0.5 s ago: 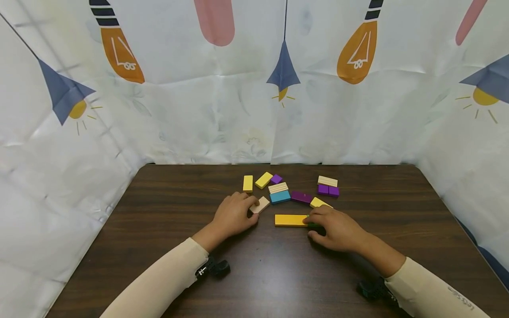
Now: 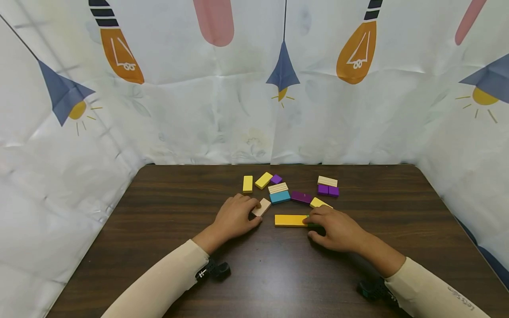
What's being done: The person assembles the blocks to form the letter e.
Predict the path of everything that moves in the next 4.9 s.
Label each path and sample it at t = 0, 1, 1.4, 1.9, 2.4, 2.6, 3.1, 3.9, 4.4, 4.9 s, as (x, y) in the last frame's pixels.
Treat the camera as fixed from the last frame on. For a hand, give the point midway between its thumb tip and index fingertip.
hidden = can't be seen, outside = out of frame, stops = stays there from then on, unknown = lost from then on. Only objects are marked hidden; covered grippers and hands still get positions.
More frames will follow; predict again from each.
short yellow block: (247, 184) (247, 184) (247, 184) (247, 184) (247, 183) (248, 184) (247, 186) (248, 196) (253, 210) (258, 227)
left hand: (248, 215) (251, 217) (246, 207) (235, 189) (235, 186) (234, 185) (233, 189) (234, 201) (240, 216) (243, 233)

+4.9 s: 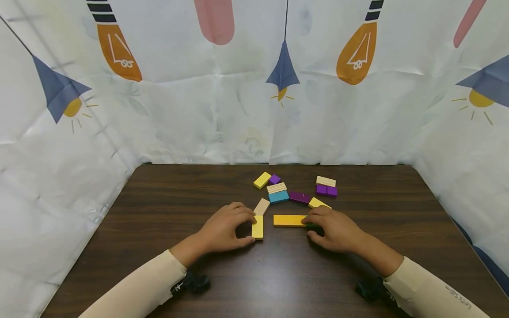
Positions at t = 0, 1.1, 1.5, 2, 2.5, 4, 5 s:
left hand: (242, 233) (247, 229) (249, 229) (247, 231) (243, 237) (245, 198) (251, 189)

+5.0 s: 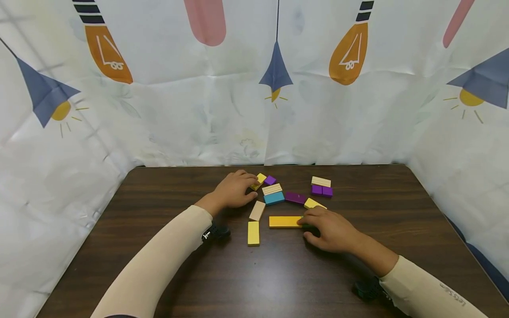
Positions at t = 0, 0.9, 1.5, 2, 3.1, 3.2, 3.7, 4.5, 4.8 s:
short yellow block: (258, 181) (256, 173) (252, 174) hidden hidden hidden (238, 182) stops
small purple square block: (270, 180) (270, 181) (264, 181) (250, 183) (252, 193) (254, 197) (258, 209) (264, 220) (265, 221)
left hand: (246, 191) (257, 186) (249, 184) (237, 186) (241, 197) (243, 200) (248, 213) (252, 224) (252, 226)

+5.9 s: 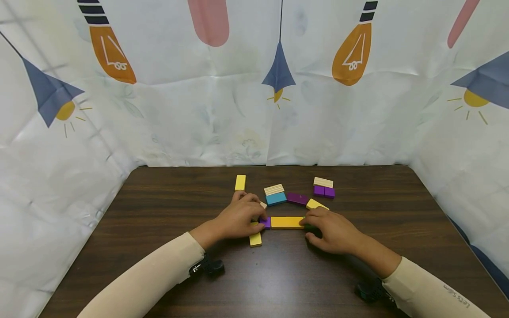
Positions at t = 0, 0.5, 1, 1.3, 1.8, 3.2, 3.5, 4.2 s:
left hand: (253, 226) (246, 217) (248, 216) (249, 217) (242, 239) (236, 209) (229, 194) (226, 186)

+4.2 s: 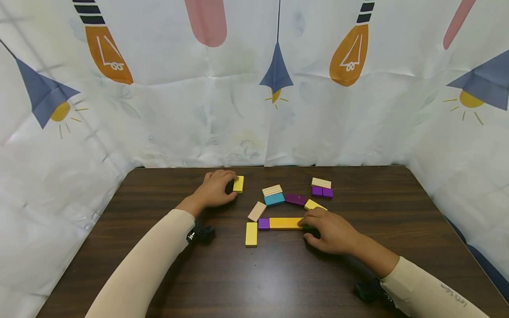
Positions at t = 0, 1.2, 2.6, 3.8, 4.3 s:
short yellow block: (239, 184) (234, 194) (248, 221) (255, 251) (255, 261)
left hand: (224, 186) (219, 197) (232, 228) (238, 259) (239, 270)

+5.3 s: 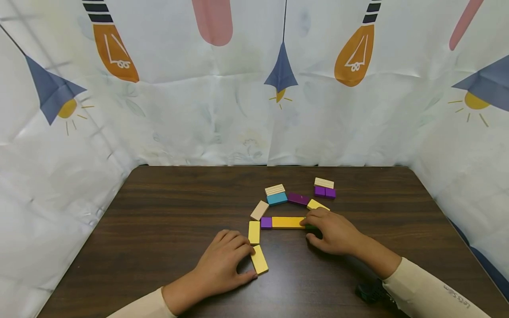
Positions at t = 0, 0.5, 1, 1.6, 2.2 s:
left hand: (243, 268) (244, 266) (252, 243) (269, 230) (270, 230)

